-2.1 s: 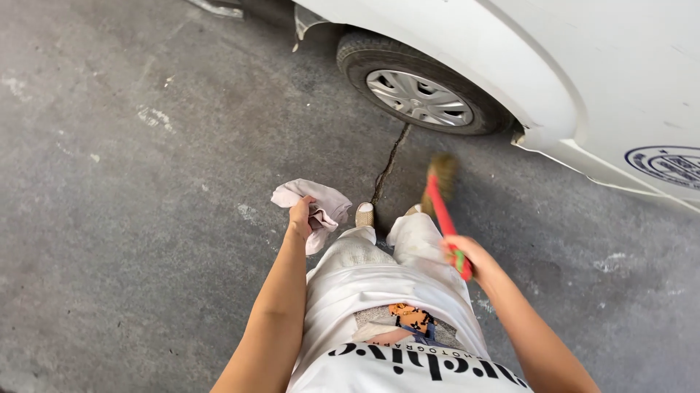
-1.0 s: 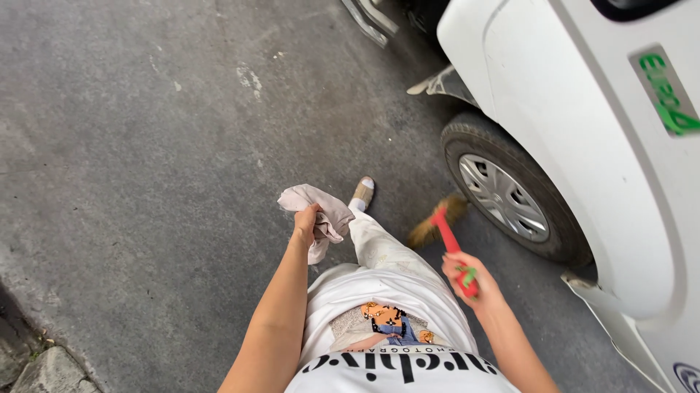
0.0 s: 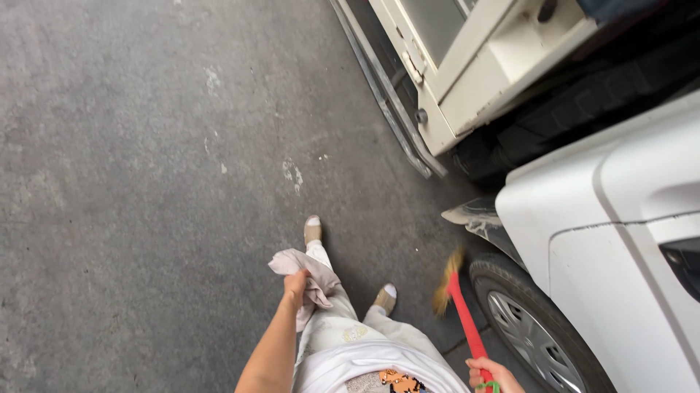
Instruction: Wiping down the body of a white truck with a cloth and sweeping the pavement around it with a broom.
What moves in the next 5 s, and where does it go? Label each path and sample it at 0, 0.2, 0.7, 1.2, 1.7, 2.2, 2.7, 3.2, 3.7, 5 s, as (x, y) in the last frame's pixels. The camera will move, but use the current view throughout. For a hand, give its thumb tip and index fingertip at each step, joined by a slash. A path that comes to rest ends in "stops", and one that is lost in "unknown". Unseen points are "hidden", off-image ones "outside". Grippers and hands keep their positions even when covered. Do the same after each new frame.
red-handled straw broom: (463, 311) (423, 279) (297, 139) (374, 193) (328, 105) (297, 21) (329, 53) outside outside outside
pale pink cloth: (307, 278) (308, 251) (244, 208) (234, 183) (242, 151) (239, 74) (225, 47) (215, 24) outside outside
left hand: (309, 271)/(307, 274) (309, 253)/(311, 255) (244, 213)/(248, 215) (234, 187)/(235, 190) (246, 151)/(243, 159) (243, 70)/(240, 82) (225, 43)/(228, 49) (216, 14)/(214, 33) outside/(196, 0) outside
right hand: (465, 355)/(470, 361) (423, 302)/(429, 310) (317, 173)/(311, 172) (367, 234)/(371, 235) (324, 120)/(329, 122) (309, 63)/(309, 71) (323, 63)/(325, 71) outside (277, 13)/(283, 25) outside

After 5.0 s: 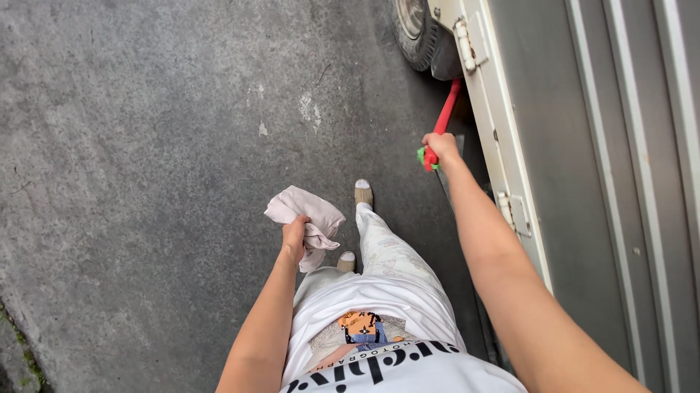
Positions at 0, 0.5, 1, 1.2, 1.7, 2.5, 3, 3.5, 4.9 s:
red-handled straw broom: (447, 107) (402, 117) (374, 120) (312, 64) outside outside outside outside outside
pale pink cloth: (307, 219) (306, 181) (287, 126) (248, 102) (192, 81) outside outside outside outside
small yellow leaf: hidden (347, 60) (301, 35) (301, 35) outside outside outside outside outside
left hand: (313, 218)/(302, 221) (312, 175)/(300, 184) (292, 125)/(285, 134) (252, 98)/(247, 109) (197, 70)/(195, 86) outside/(149, 6) outside outside outside
right hand: (422, 141)/(424, 144) (421, 184)/(424, 186) (373, 149)/(378, 152) (318, 80)/(319, 84) (298, 29)/(288, 25) outside outside outside outside

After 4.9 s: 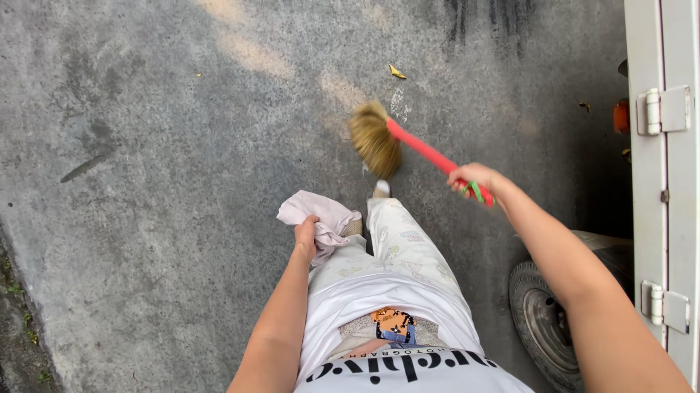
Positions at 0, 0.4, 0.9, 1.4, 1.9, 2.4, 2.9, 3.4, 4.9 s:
red-handled straw broom: (420, 147) (427, 72) (450, 31) outside outside outside outside outside outside
pale pink cloth: (318, 219) (301, 179) (350, 56) (343, 31) outside outside outside outside outside
small yellow leaf: (397, 72) (397, 72) (397, 72) outside outside stops
left hand: (322, 214)/(310, 220) (307, 166)/(292, 179) (359, 43)/(339, 63) (348, 16)/(333, 40) outside outside outside outside outside
right hand: (447, 183)/(451, 182) (442, 141)/(444, 145) (486, 69)/(495, 74) (458, 6)/(462, 10) outside outside outside outside outside

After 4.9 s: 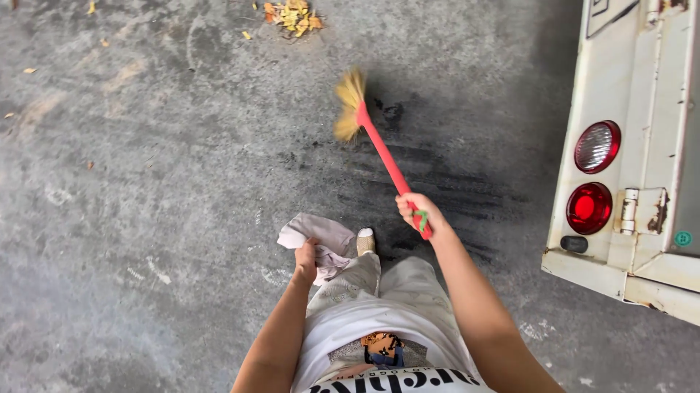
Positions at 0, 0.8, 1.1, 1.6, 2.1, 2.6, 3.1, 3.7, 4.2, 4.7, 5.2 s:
red-handled straw broom: (383, 153) (457, 150) (454, 85) (523, 72) (558, 81) (547, 56) (583, 34) (569, 82) (568, 103) (549, 136) (631, 61)
pale pink cloth: (317, 241) (346, 157) (445, 34) outside outside outside outside outside outside outside outside
left hand: (320, 237)/(313, 243) (353, 153)/(345, 160) (449, 28)/(444, 36) outside outside outside outside outside outside outside outside
right hand: (397, 203)/(405, 202) (434, 175)/(438, 183) (456, 113)/(454, 115) (503, 104)/(500, 105) (526, 99)/(528, 105) (520, 78)/(522, 86) (583, 55)/(572, 53) (573, 94)/(563, 88) (568, 130)/(558, 126) (559, 145)/(554, 139) (615, 75)/(635, 78)

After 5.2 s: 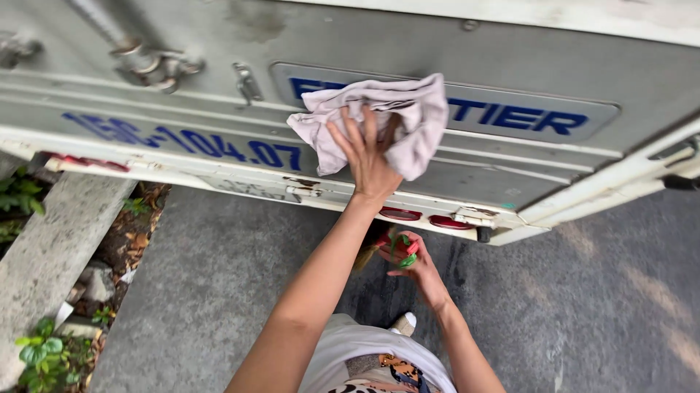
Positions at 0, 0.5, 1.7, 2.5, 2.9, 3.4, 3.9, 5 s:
red-handled straw broom: (386, 241) (331, 221) (267, 180) (265, 182) (207, 194) (112, 171) (22, 146) (59, 144)
pale pink cloth: (374, 122) (234, 140) (68, 99) (60, 104) (66, 103) outside outside outside
left hand: (405, 139)/(406, 113) (241, 142)/(249, 136) (83, 88)/(89, 106) (64, 94)/(82, 109) (83, 96)/(80, 90) outside outside outside
right hand: (402, 259)/(398, 235) (313, 170)/(316, 157) (274, 84)/(291, 104) (267, 82)/(290, 95) (228, 116)/(236, 114) (129, 106)/(126, 90) outside/(14, 43) (35, 53)/(69, 69)

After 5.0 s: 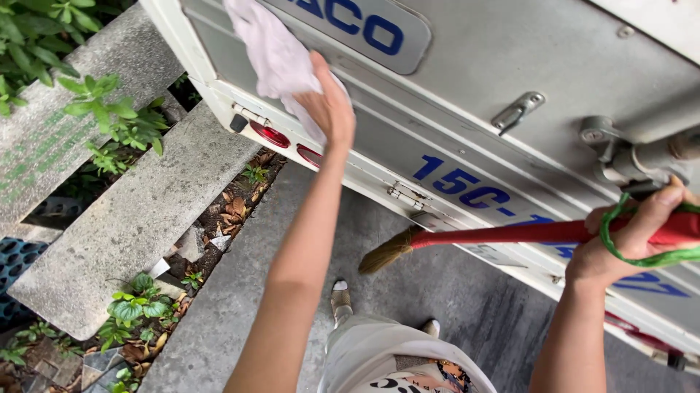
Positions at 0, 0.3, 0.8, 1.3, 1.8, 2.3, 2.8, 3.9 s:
red-handled straw broom: (498, 235) (516, 235) (485, 277) (494, 330) outside outside outside outside
pale pink cloth: (282, 60) (413, 129) (480, 188) (587, 274) (695, 345) outside outside outside
left hand: (317, 57)/(277, 55) (463, 151)/(438, 125) (517, 221)/(497, 198) (613, 304)/(594, 281) outside/(686, 339) outside outside outside
right hand: (673, 192)/(652, 203) (663, 204)/(678, 193) (508, 305)/(509, 292) (501, 358)/(495, 356) outside outside outside outside

